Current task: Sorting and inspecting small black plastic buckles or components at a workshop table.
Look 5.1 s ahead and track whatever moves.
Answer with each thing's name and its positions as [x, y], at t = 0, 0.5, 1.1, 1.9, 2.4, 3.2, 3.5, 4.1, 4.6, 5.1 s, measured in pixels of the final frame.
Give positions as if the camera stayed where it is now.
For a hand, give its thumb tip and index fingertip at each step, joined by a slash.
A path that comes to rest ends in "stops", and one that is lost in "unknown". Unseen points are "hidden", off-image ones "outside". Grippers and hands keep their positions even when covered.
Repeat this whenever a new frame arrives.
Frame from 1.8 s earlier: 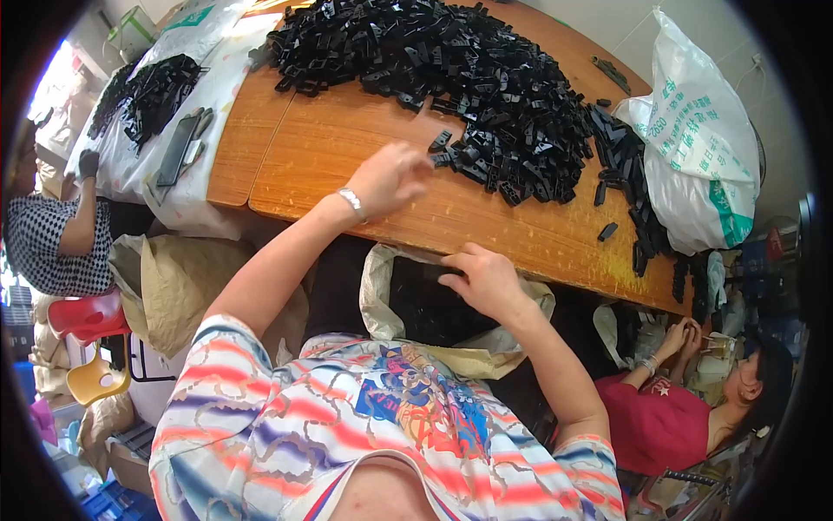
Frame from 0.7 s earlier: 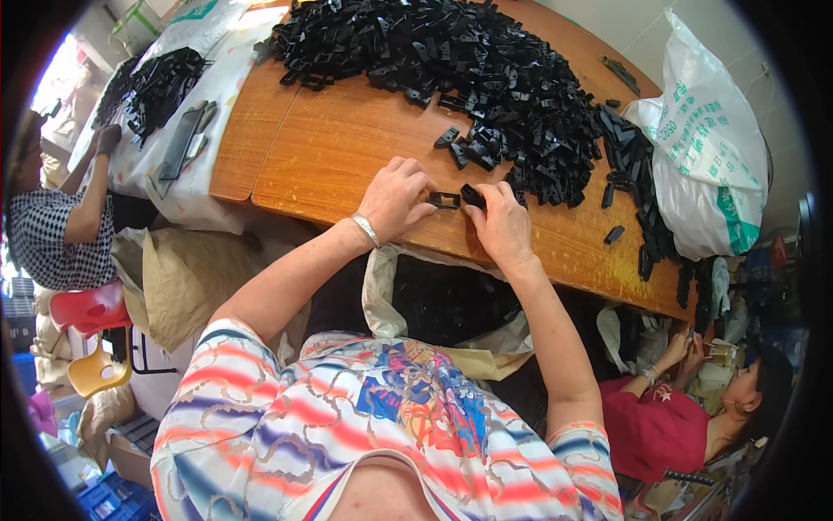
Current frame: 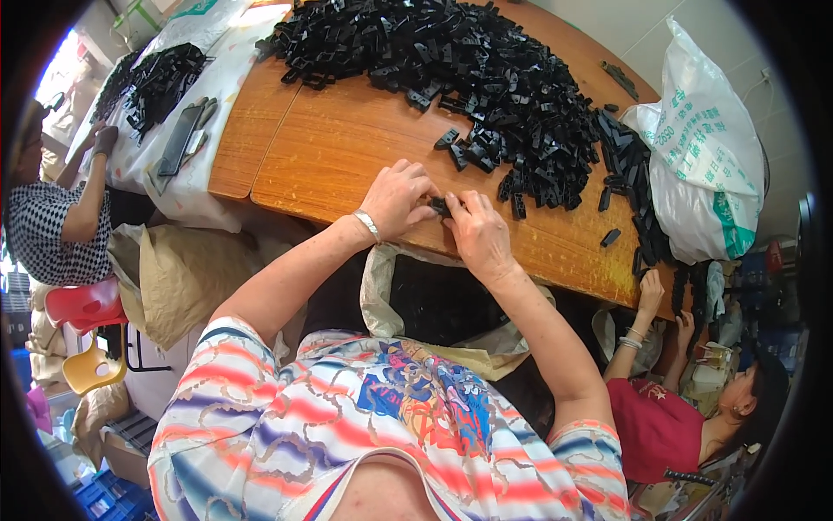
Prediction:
black plastic buckle frame: [446, 139] [446, 134] [435, 190] [430, 189] [440, 274] hidden hidden hidden hidden hidden
black plastic buckle insert: [458, 156] [458, 159] [463, 186] [435, 192] [447, 276] hidden hidden hidden hidden hidden
black plastic buckle frame: hidden hidden hidden hidden hidden [456, 184] [453, 195] [441, 192] stops
black plastic buckle insert: hidden hidden hidden hidden hidden [485, 193] [488, 195] [459, 192] [445, 191] [443, 194]
left hand: [431, 212]/[432, 196] [445, 145]/[433, 141] [421, 193]/[427, 175] [424, 195]/[423, 180] [458, 161]/[461, 141] [449, 186]/[450, 171] [448, 200]/[447, 184] [437, 205]/[438, 182] [437, 203]/[434, 185] [436, 198]/[433, 179]
right hand: [450, 220]/[448, 200] [456, 186]/[459, 171] [466, 187]/[468, 177] [443, 199]/[439, 182] [448, 278]/[452, 263] [495, 187]/[500, 175] [500, 198]/[490, 186] [460, 197]/[462, 182] [449, 198]/[448, 183] [455, 201]/[448, 180]

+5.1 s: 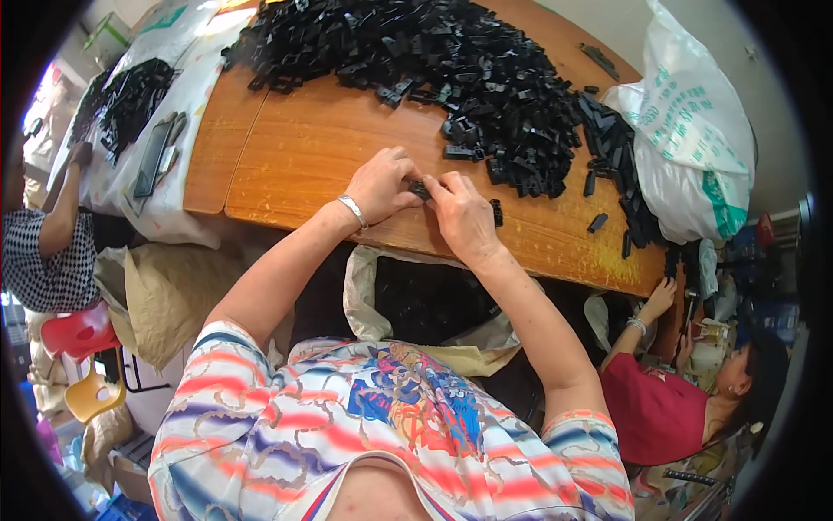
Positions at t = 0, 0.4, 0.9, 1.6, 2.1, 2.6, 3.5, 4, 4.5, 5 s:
black plastic buckle frame: [419, 190] [429, 229] hidden hidden hidden hidden hidden hidden hidden hidden
black plastic buckle insert: [423, 191] [435, 232] hidden hidden hidden hidden hidden hidden hidden hidden
black plastic buckle frame: hidden hidden [456, 184] [439, 188] [440, 256] hidden hidden hidden hidden hidden
black plastic buckle insert: [496, 212] [496, 212] [492, 209] [447, 189] [448, 262] hidden hidden hidden hidden hidden
black plastic buckle frame: hidden hidden hidden hidden hidden [452, 155] [442, 177] [444, 180] [442, 207] hidden
black plastic buckle insert: hidden hidden hidden hidden hidden [487, 165] [457, 175] [456, 180] [449, 211] hidden
left hand: [416, 196]/[412, 176] [427, 175]/[429, 162] [445, 174]/[443, 168] [432, 197]/[433, 181] [438, 154]/[445, 137] [446, 162]/[441, 151] [432, 184]/[430, 169] [434, 186]/[432, 172] [424, 194]/[435, 183] [446, 134]/[455, 120]
right hand: [435, 198]/[427, 177] [439, 242]/[437, 222] [486, 214]/[496, 196] [452, 196]/[450, 181] [447, 271]/[445, 251] [482, 173]/[490, 157] [459, 183]/[461, 168] [461, 189]/[461, 171] [451, 223]/[452, 205] [454, 148]/[464, 122]

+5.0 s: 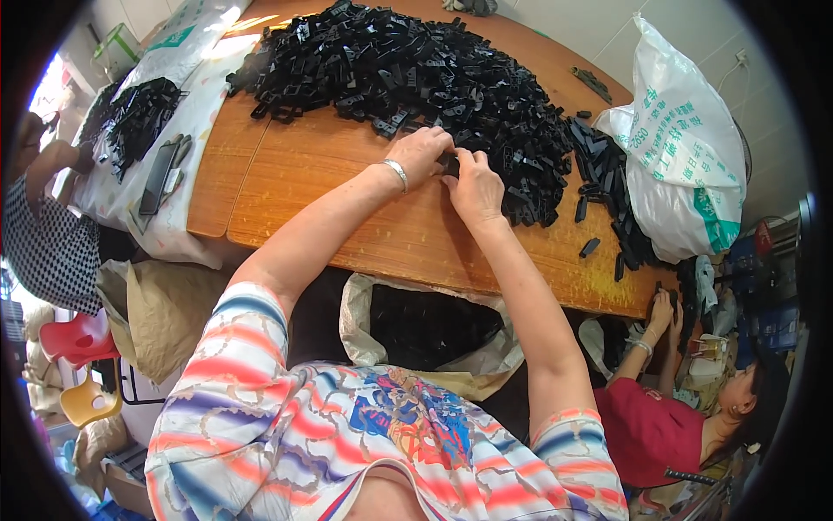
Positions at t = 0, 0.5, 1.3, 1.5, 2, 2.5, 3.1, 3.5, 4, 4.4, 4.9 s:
black plastic buckle frame: [446, 158] [419, 169] [452, 246] [452, 242] [450, 234] [451, 238] [453, 234] [451, 258] hidden hidden hidden
black plastic buckle insert: [452, 169] [433, 224] [477, 230] [484, 246] [479, 248] [465, 235] [458, 237] [455, 262] hidden hidden hidden
left hand: [440, 163]/[448, 149] [427, 186]/[422, 166] [449, 242]/[456, 212] [445, 246]/[456, 230] [446, 238]/[437, 228] [439, 232]/[453, 222] [445, 238]/[449, 224] [436, 247]/[446, 234] [445, 175]/[455, 165] [444, 223]/[441, 204] [417, 183]/[420, 160]
right hand: [447, 177]/[457, 151] [443, 202]/[438, 210] [483, 237]/[482, 225] [491, 254]/[493, 237] [476, 254]/[486, 244] [460, 242]/[470, 233] [458, 250]/[468, 232] [458, 274]/[462, 257] [496, 269]/[500, 260] [506, 219]/[514, 206] [494, 216]/[501, 201]

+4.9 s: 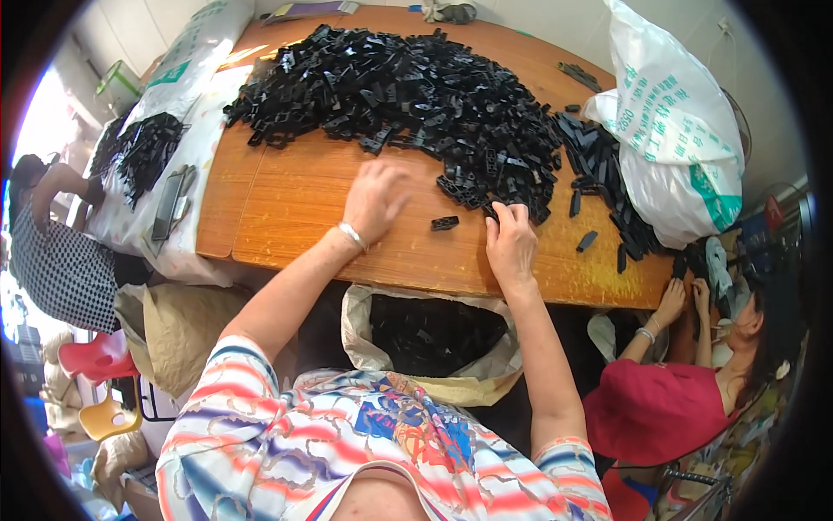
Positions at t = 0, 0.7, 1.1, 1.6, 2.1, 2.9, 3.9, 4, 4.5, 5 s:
black plastic buckle insert: [445, 223] [448, 237] [451, 243] [450, 241] [423, 237] [432, 237] [432, 302] hidden hidden hidden
black plastic buckle frame: hidden hidden [391, 194] [368, 214] [393, 233] [417, 242] [426, 301] hidden hidden hidden
black plastic buckle frame: hidden hidden hidden [394, 188] [394, 188] [394, 188] [397, 188] [397, 188] [395, 228] [383, 226]
black plastic buckle insert: hidden hidden hidden hidden hidden hidden hidden hidden [423, 198] [400, 225]
left hand: [407, 195]/[407, 173] [421, 187]/[433, 157] [382, 208]/[394, 178] [361, 210]/[367, 196] [388, 230]/[391, 221] [405, 240]/[420, 217] [387, 204]/[403, 197] [384, 193]/[401, 186] [383, 229]/[401, 214] [383, 234]/[385, 212]
right hand: [486, 220]/[492, 204] [447, 243]/[448, 228] [445, 251]/[454, 235] [447, 246]/[452, 231] [425, 248]/[427, 229] [431, 247]/[436, 232] [436, 311]/[435, 295] [436, 320]/[436, 305] [428, 204]/[424, 193] [404, 232]/[401, 215]

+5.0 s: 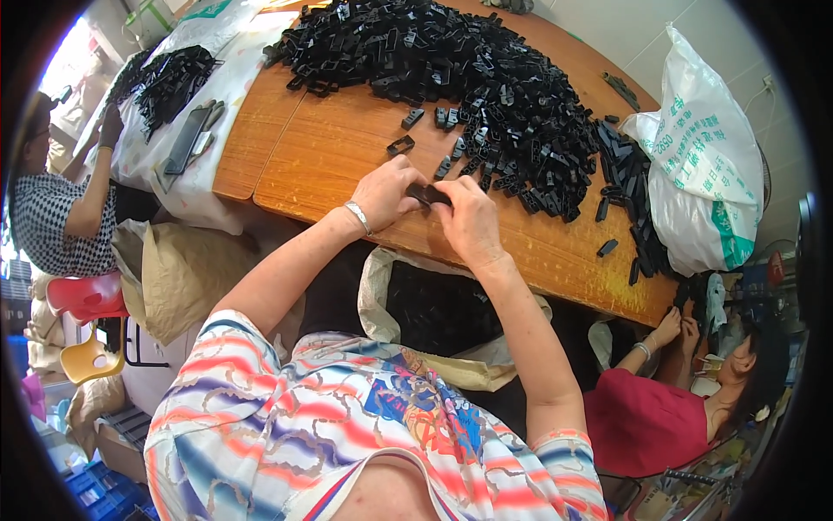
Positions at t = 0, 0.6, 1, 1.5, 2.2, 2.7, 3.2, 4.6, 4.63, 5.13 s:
black plastic buckle frame: [419, 193] [412, 190] [438, 263] hidden hidden hidden hidden hidden hidden hidden
black plastic buckle insert: [437, 195] [417, 192] [443, 266] hidden hidden hidden hidden hidden hidden hidden
black plastic buckle frame: [400, 146] [400, 146] [400, 146] [410, 150] [427, 192] [428, 189] hidden hidden hidden hidden
black plastic buckle insert: hidden [482, 187] [482, 187] [486, 187] [444, 192] [433, 192] hidden hidden hidden hidden
black plastic buckle frame: [413, 119] [413, 119] [413, 119] [413, 119] [413, 119] [413, 119] [414, 115] [436, 200] stops
black plastic buckle insert: hidden hidden hidden hidden [444, 169] [444, 169] [444, 169] [451, 232] [452, 234] [453, 204]
left hand: [416, 201]/[423, 180] [417, 200]/[416, 185] [412, 198]/[427, 185] [412, 157]/[410, 148] [424, 202]/[426, 183] [425, 200]/[426, 184] [419, 121]/[410, 110] [425, 206]/[430, 189] stops
right hand: [440, 203]/[441, 185] [424, 204]/[422, 182] [443, 275]/[445, 256] [482, 193]/[489, 180] [450, 197]/[446, 182] [445, 205]/[438, 184] [451, 243]/[453, 231] [462, 233]/[461, 219] [460, 234]/[461, 220] [453, 214]/[457, 196]

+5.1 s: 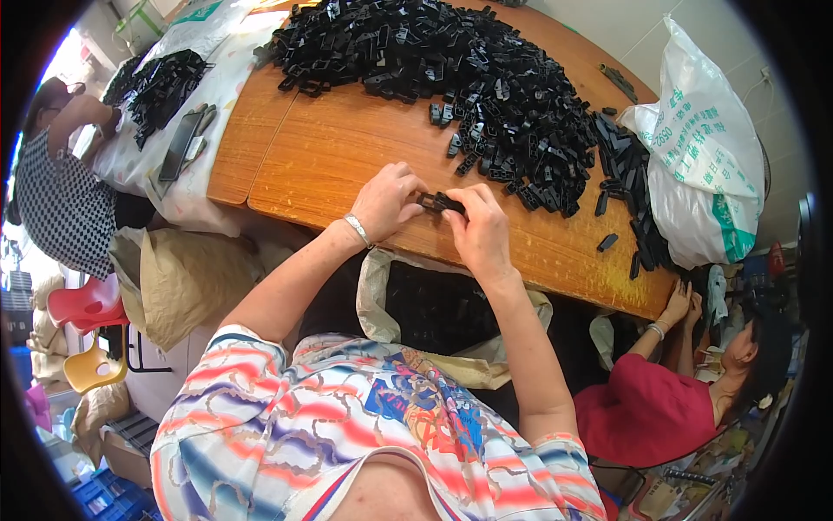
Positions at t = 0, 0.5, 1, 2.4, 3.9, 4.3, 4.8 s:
black plastic buckle frame: [431, 203] [426, 199] [444, 279] hidden hidden hidden hidden
black plastic buckle insert: [449, 202] [432, 201] [449, 281] hidden hidden hidden hidden
black plastic buckle frame: hidden hidden hidden [448, 121] [414, 172] [416, 174] [444, 217]
black plastic buckle insert: hidden hidden hidden [446, 169] [433, 172] [421, 175] [451, 219]
left hand: [416, 205]/[421, 188] [419, 206]/[421, 192] [416, 158]/[430, 145] [439, 113]/[450, 104] [406, 179]/[409, 162] [408, 180]/[410, 166] [402, 102]/[399, 75]
right hand: [450, 212]/[453, 193] [436, 210]/[434, 191] [453, 288]/[452, 268] [454, 173]/[455, 165] [438, 181]/[438, 164] [427, 180]/[423, 167] [449, 225]/[451, 206]

